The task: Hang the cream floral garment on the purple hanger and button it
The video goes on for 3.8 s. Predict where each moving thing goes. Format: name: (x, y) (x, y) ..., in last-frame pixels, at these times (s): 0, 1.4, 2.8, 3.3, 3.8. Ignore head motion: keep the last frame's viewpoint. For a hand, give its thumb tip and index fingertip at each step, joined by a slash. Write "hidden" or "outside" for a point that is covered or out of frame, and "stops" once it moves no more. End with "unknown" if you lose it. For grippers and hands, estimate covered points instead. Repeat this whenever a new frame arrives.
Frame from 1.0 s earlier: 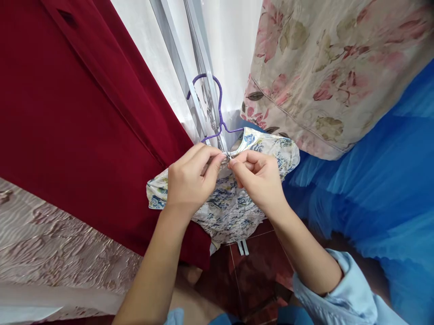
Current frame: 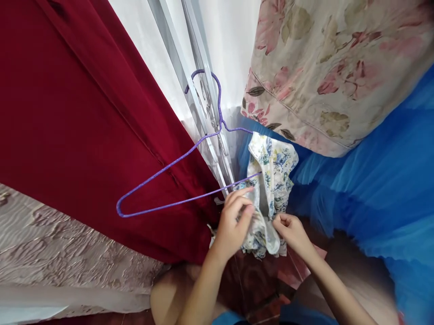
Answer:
cream and blue floral garment: (266, 191) (222, 225) (254, 212) (238, 217) (241, 250)
purple hanger: (218, 135) (218, 135) (218, 133) (220, 125) (186, 175)
left hand: (248, 205)/(252, 210) (153, 213)/(157, 210) (184, 163)/(185, 157) (188, 137)/(190, 139) (228, 144)/(227, 159)
right hand: (270, 223)/(279, 232) (256, 177)/(254, 180) unknown

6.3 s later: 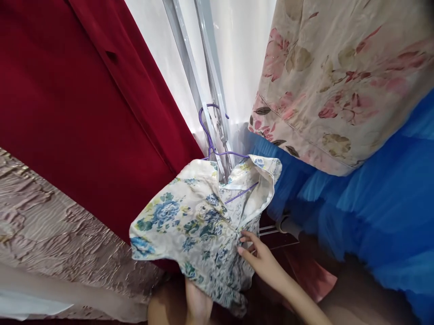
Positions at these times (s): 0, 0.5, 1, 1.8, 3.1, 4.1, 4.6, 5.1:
cream and blue floral garment: (207, 226) (211, 214) (208, 220) (222, 209) (223, 211) (237, 216) (239, 291) (288, 253)
left hand: (188, 257)/(208, 241) (200, 262)/(202, 259) (193, 266)/(195, 268) (243, 271)/(249, 282) (220, 184)/(221, 186) (176, 215)/(178, 221) (253, 243)/(255, 246) (250, 290)/(249, 281)
right hand: (241, 249)/(240, 233) (225, 235)/(229, 243) (226, 236)/(230, 245) (239, 230)/(240, 246) (223, 187)/(224, 197) (251, 262)/(253, 268) (244, 269)/(242, 278) (312, 202)/(317, 210)

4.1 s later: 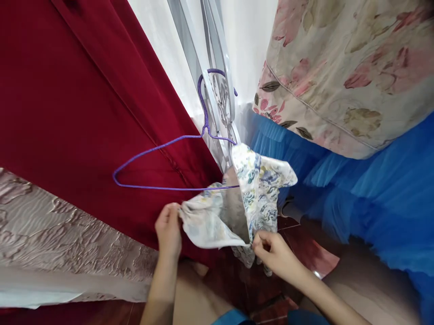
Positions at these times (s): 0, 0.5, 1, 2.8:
cream and blue floral garment: (241, 203) (248, 278) (297, 239) (245, 211)
left hand: (177, 205)/(180, 210) (261, 231)/(263, 234) (257, 275)/(255, 266) (171, 171)/(170, 164)
right hand: (256, 247)/(258, 254) (251, 256)/(250, 265) (325, 187)/(329, 195) (288, 144)/(280, 153)

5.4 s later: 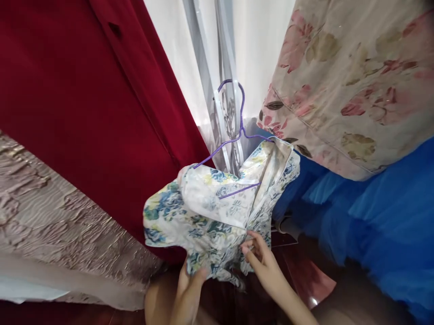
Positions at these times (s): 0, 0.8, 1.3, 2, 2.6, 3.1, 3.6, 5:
cream and blue floral garment: (222, 212) (216, 216) (210, 221) (239, 204) (236, 206) (227, 212) (243, 218) (272, 212)
left hand: (203, 255)/(204, 246) (194, 257)/(190, 248) (184, 267)/(178, 257) (253, 267)/(253, 258) (252, 263)/(255, 267) (242, 264)/(245, 273) (226, 216)/(231, 198) (259, 232)/(270, 233)
right hand: (246, 247)/(245, 234) (232, 239)/(234, 238) (228, 247)/(229, 248) (254, 266)/(257, 274) (255, 250)/(254, 264) (249, 173)/(241, 183) (248, 182)/(244, 194) (269, 239)/(274, 248)

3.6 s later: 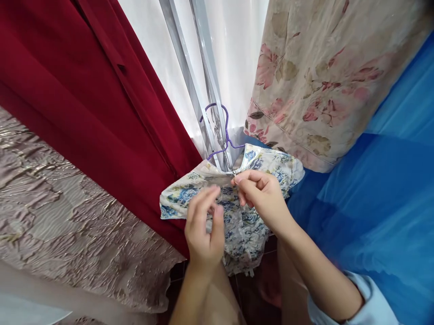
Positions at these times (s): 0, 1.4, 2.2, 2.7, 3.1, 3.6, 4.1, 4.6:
cream and blue floral garment: (234, 208) (263, 208) (274, 246) (282, 256) (241, 232) (226, 224) (230, 222) (240, 219)
left hand: (221, 209)/(223, 193) (252, 223)/(261, 223) (272, 233)/(280, 236) (241, 268)/(240, 269) (188, 231)/(198, 225) (155, 213)/(166, 207) (165, 185)/(170, 174) (199, 178)/(197, 171)
right hand: (236, 178)/(234, 189) (264, 234)/(269, 241) (267, 261)/(262, 246) (291, 207)/(286, 211) (254, 176)/(257, 186) (254, 187)/(267, 195) (251, 194)/(265, 203) (272, 198)/(266, 203)

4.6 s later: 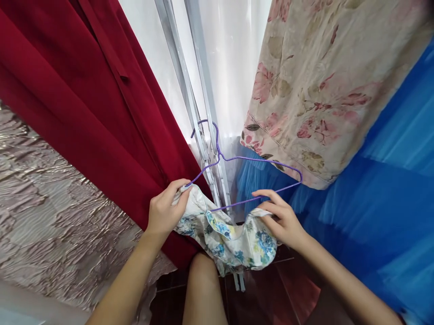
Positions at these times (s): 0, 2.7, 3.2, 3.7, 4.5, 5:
cream and blue floral garment: (227, 235) hidden (197, 244) (203, 231) (208, 218) (212, 227)
purple hanger: (220, 159) hidden hidden (200, 162) stops

